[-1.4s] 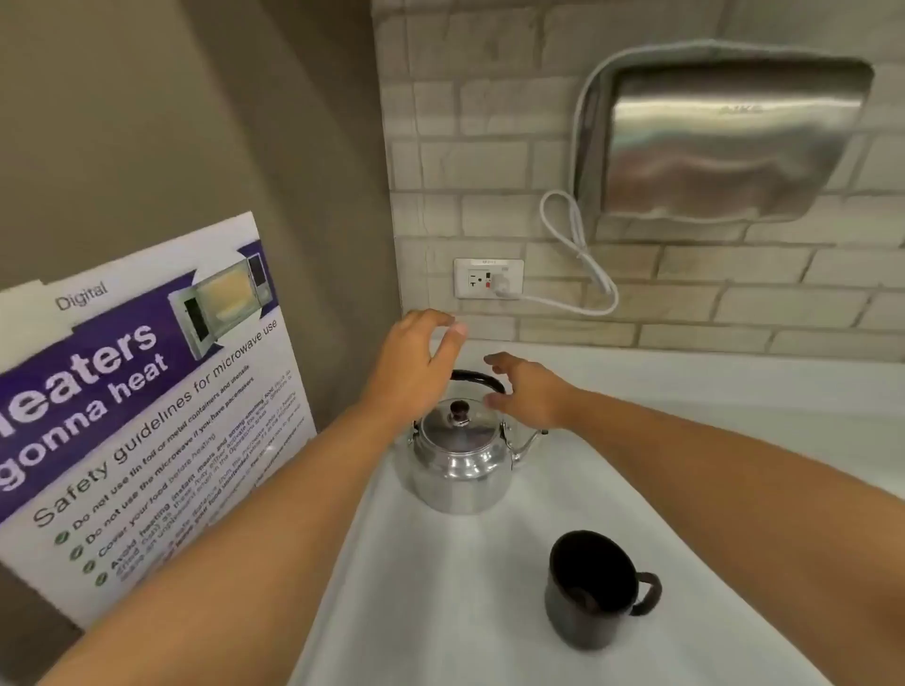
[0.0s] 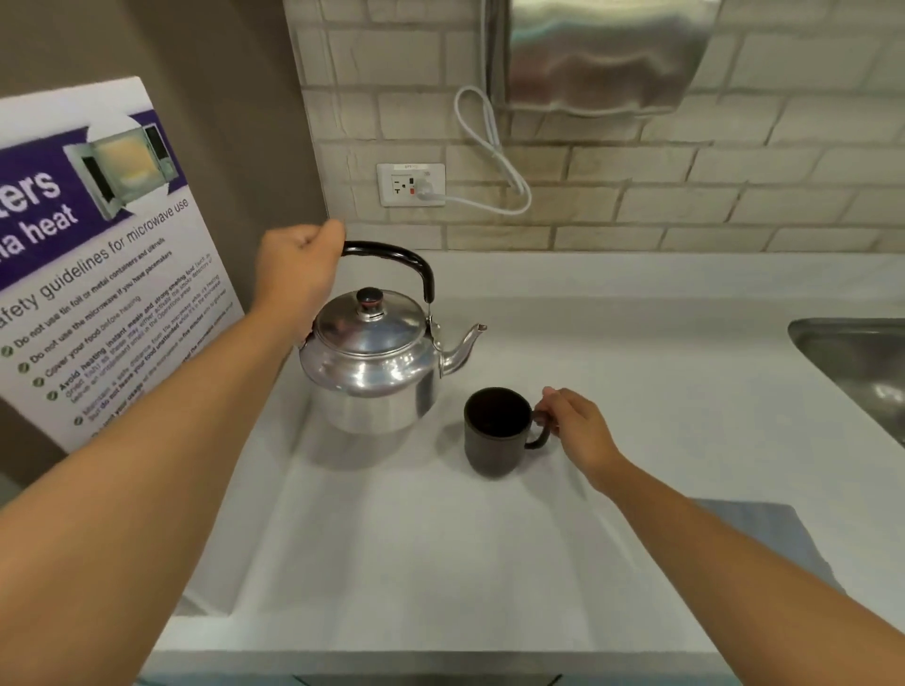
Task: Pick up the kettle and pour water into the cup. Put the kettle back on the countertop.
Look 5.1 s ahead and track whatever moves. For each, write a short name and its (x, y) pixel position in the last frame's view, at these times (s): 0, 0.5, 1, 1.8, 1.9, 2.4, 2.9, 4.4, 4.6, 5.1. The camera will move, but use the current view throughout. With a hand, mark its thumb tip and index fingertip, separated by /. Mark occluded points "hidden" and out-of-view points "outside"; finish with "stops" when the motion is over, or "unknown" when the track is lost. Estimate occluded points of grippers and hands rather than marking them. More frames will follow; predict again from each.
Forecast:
silver kettle with black handle: (372, 359) (375, 396) (379, 391) (388, 380) (389, 379) (394, 371) (391, 374) (378, 350) stops
left hand: (338, 228)/(324, 261) (373, 267)/(351, 301) (416, 267)/(388, 293) (440, 262)/(410, 285) (443, 262)/(414, 285) (452, 253)/(425, 277) (442, 255)/(414, 276) (362, 267)/(343, 282) (361, 273)/(342, 289) (352, 273)/(358, 268)
right hand: (547, 390)/(536, 419) (545, 399)/(545, 424) (548, 401)/(549, 424) (548, 400)/(550, 425) (548, 401)/(549, 425) (548, 400)/(549, 425) (549, 401)/(552, 427) (402, 284)/(401, 282) (402, 290)/(401, 288) (404, 276)/(404, 277)

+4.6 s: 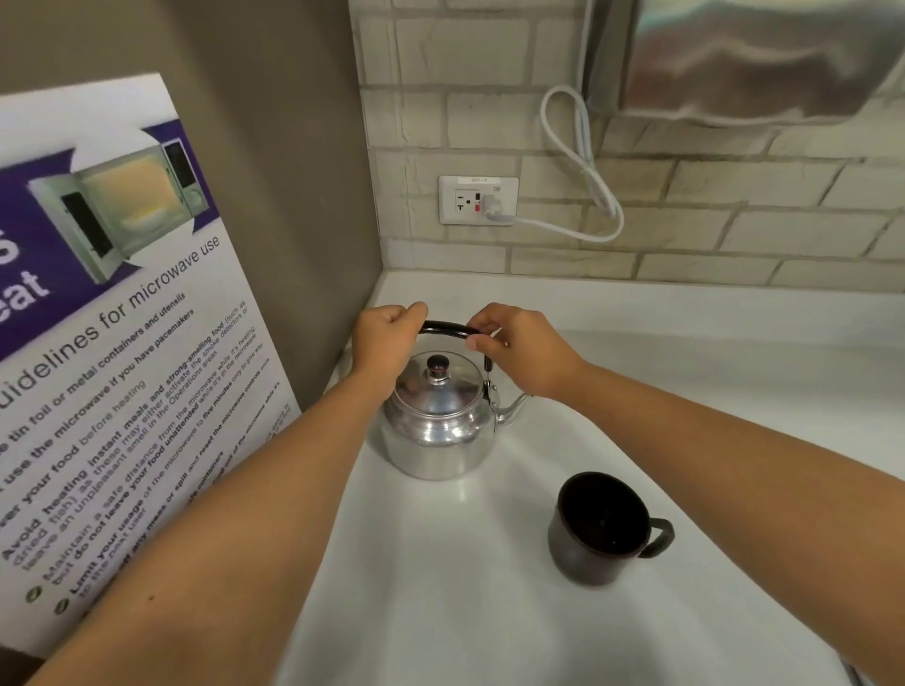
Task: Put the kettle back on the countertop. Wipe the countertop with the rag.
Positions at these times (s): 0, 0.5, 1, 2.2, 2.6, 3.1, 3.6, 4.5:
gray rag: hidden hidden hidden outside outside (743, 646) (477, 594) outside
left hand: (420, 311)/(399, 332) (409, 310)/(417, 304) (437, 378)/(430, 357) (466, 665)/(439, 594) (465, 655)/(442, 587) (452, 647)/(441, 584) (409, 647)/(416, 587) (511, 621)/(489, 553)
right hand: (470, 337)/(468, 332) (470, 315)/(469, 314) (483, 339)/(472, 341) outside/(811, 684) outside/(706, 629) (678, 626)/(689, 562) (424, 573)/(441, 514) (750, 683)/(772, 618)

